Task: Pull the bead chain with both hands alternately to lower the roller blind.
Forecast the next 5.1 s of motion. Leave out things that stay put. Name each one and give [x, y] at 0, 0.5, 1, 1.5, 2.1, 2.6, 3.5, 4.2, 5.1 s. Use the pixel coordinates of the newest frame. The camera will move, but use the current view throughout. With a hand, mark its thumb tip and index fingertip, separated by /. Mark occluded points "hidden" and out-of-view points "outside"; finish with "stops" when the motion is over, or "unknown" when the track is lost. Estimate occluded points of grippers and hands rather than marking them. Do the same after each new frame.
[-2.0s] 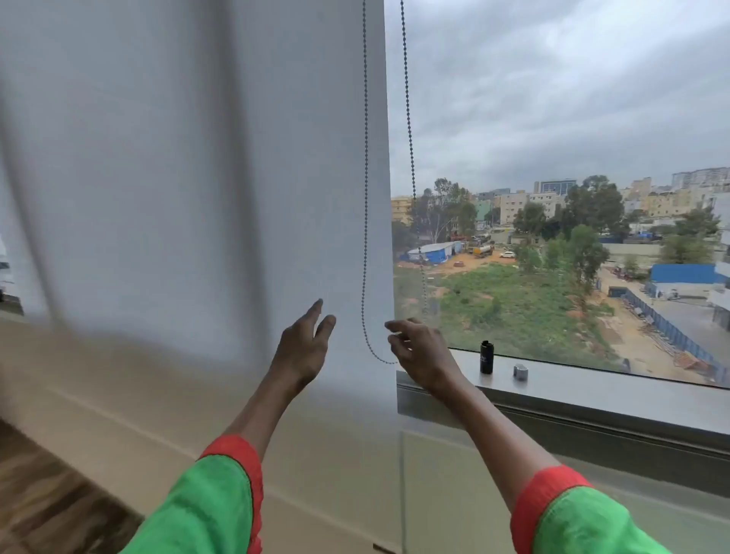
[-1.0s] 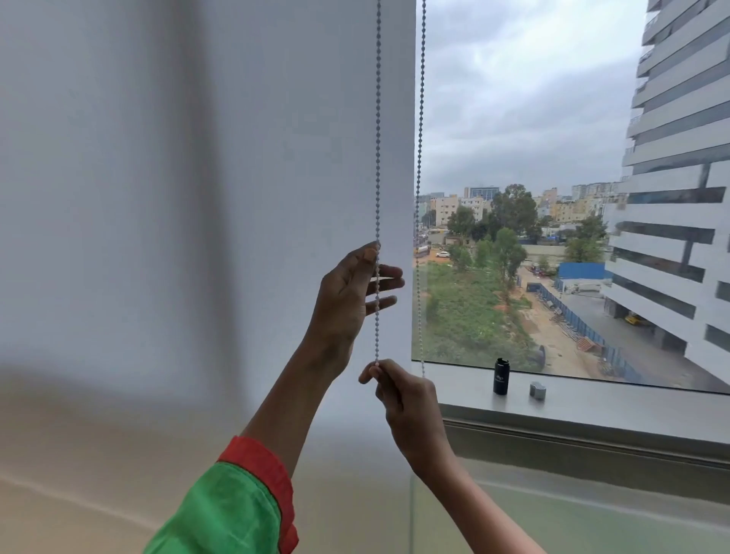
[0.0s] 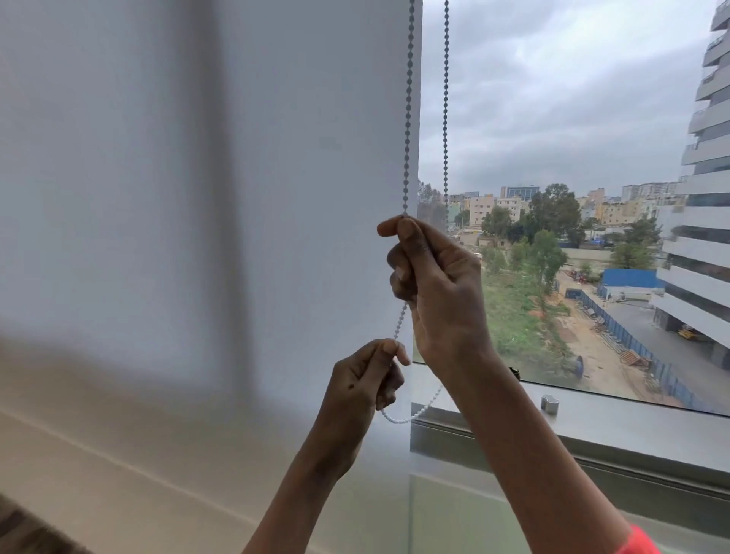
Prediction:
white bead chain: [406, 206] [403, 204] [418, 206] [410, 205] [396, 180] [413, 185] [398, 183] [443, 172] [412, 180]
white roller blind: [205, 251] [231, 231] [240, 222] [235, 217] [231, 198] [236, 187] [232, 153] [229, 137] [241, 98]
left hand: [394, 345]/[413, 375] [395, 147]/[433, 185] [418, 278]/[428, 322] [372, 251]/[412, 292] [394, 200]/[419, 206] [408, 319]/[430, 335] [401, 203]/[419, 245] [415, 290]/[453, 323] [413, 237]/[434, 279]
right hand: [399, 230]/[377, 233] [396, 327]/[376, 340] [450, 215]/[409, 216] [405, 235]/[387, 241] [400, 334]/[377, 342] [413, 193]/[388, 193] [401, 335]/[383, 343] [440, 200]/[422, 200] [430, 277]/[395, 284]

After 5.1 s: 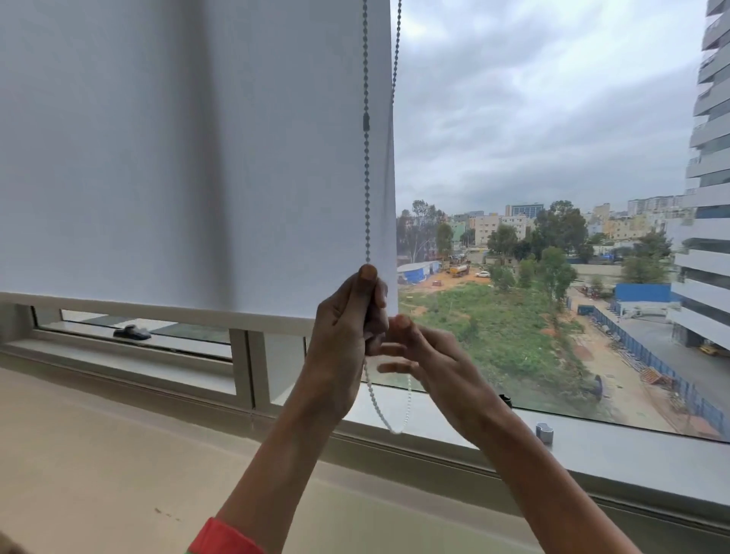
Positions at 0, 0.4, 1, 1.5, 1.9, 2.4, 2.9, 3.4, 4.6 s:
white bead chain: [367, 223] [378, 214] [363, 196] [376, 236] [378, 217] [372, 231] [362, 231] [395, 204] [372, 193]
white roller blind: [197, 160] [193, 157] [210, 143] [193, 131] [190, 125] [194, 98] [185, 79] [192, 84] [45, 69]
left hand: [374, 274]/[395, 315] [389, 322]/[411, 363] [365, 198]/[391, 208] [380, 306]/[401, 321] [386, 324]/[410, 347] [367, 204]/[400, 212] [364, 281]/[386, 300] [329, 255]/[376, 291] [383, 313]/[401, 342]
right hand: [396, 311]/[365, 318] [373, 226]/[348, 239] [368, 361]/[351, 382] [398, 245]/[359, 256] [377, 231]/[360, 246] [375, 355]/[361, 375] [389, 250]/[355, 250] [389, 229]/[370, 230] [367, 211]/[348, 206]

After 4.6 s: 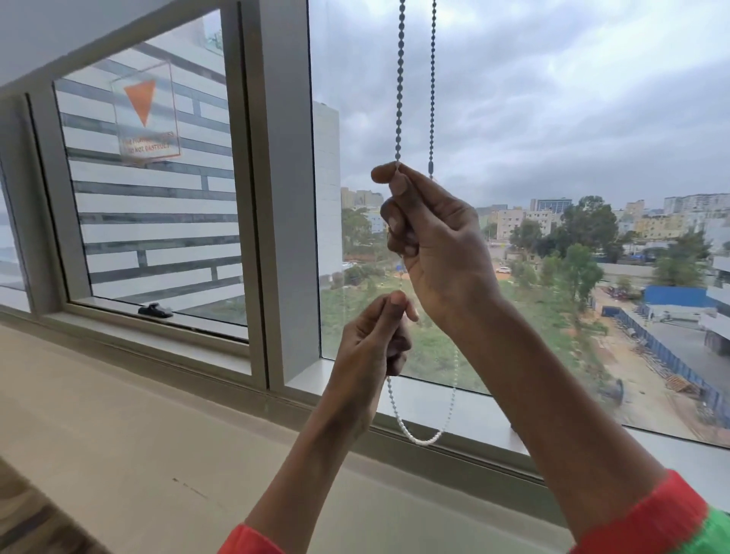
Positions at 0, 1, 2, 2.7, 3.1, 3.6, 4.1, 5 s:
white bead chain: [398, 171] [404, 216] [387, 193] [404, 198] [386, 214] [403, 206] [402, 214] [399, 214]
left hand: [403, 298]/[421, 329] [405, 263]/[424, 284] [387, 207]/[410, 246] [384, 292]/[427, 337] [383, 153]/[412, 154] [405, 283]/[426, 291] [372, 305]/[403, 314] [401, 301]/[419, 323]
right hand: [392, 190]/[372, 184] [425, 192]/[389, 197] [398, 325]/[377, 349] [400, 219]/[378, 235] [385, 304]/[368, 322] [421, 192]/[387, 194] [398, 254]/[379, 254] [410, 204]/[371, 209]

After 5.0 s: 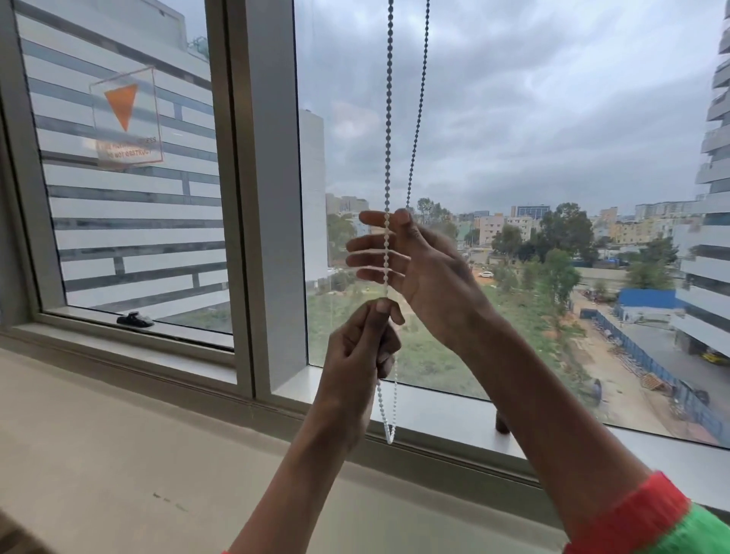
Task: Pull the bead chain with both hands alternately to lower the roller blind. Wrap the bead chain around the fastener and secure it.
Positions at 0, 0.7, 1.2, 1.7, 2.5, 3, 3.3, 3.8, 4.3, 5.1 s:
white bead chain: [387, 223] [399, 203] [400, 251] [408, 284] [392, 292] [355, 301] [382, 311] [402, 310] [317, 305] [315, 296]
black fastener body: [502, 423] [502, 423] [502, 423] [502, 423] [502, 409] [424, 445] [413, 460] [412, 477] [402, 484] [396, 465]
left hand: [389, 307]/[407, 328] [349, 181]/[388, 189] [422, 335]/[427, 328] [423, 407]/[422, 405] [410, 434]/[405, 425] [406, 432]/[396, 431] [401, 449]/[392, 449] [412, 468]/[391, 443] [418, 476]/[407, 460] [406, 451]/[401, 449]
right hand: [397, 213]/[359, 218] [398, 219]/[375, 228] [400, 361]/[389, 371] [419, 422]/[415, 417] [487, 414]/[506, 396] [402, 461]/[425, 403] [389, 467]/[421, 404] [396, 475]/[420, 405] [405, 493]/[413, 406] [530, 424]/[538, 411]

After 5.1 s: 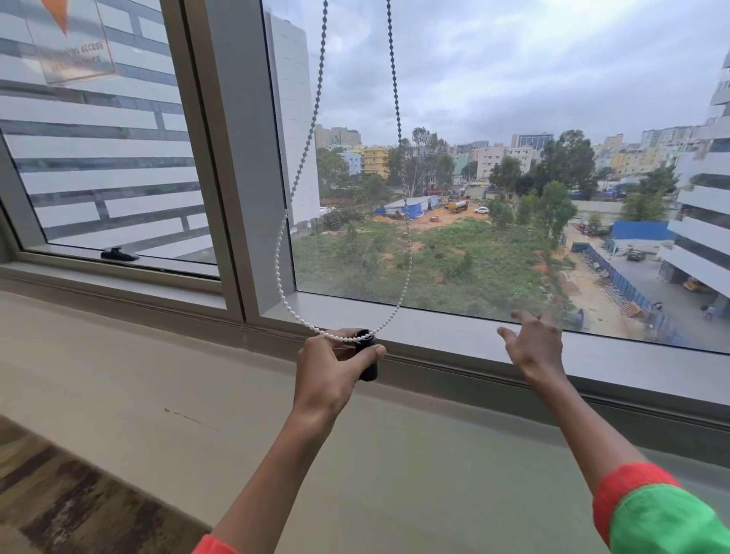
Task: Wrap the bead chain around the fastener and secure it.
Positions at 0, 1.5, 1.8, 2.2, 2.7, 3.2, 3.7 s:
white bead chain: [287, 206] [260, 223] [261, 229] [258, 233] [268, 231] [273, 233] [285, 232]
black fastener body: [367, 355] [352, 350] [352, 354] [356, 356] [355, 357] [352, 353] [365, 368]
small silver fastener cap: hidden [357, 311] [356, 318] [360, 321] [364, 325] [376, 337] [374, 331]
left hand: [383, 351]/[378, 349] [371, 340]/[368, 336] [372, 342]/[363, 348] [377, 346]/[373, 347] [377, 355]/[375, 335] [380, 360]/[370, 334] [391, 359]/[383, 347]
right hand: [505, 331]/[513, 321] [362, 327]/[353, 302] [366, 332]/[349, 306] [368, 332]/[350, 310] [373, 336]/[353, 311] [379, 352]/[371, 325] [387, 344]/[371, 309]

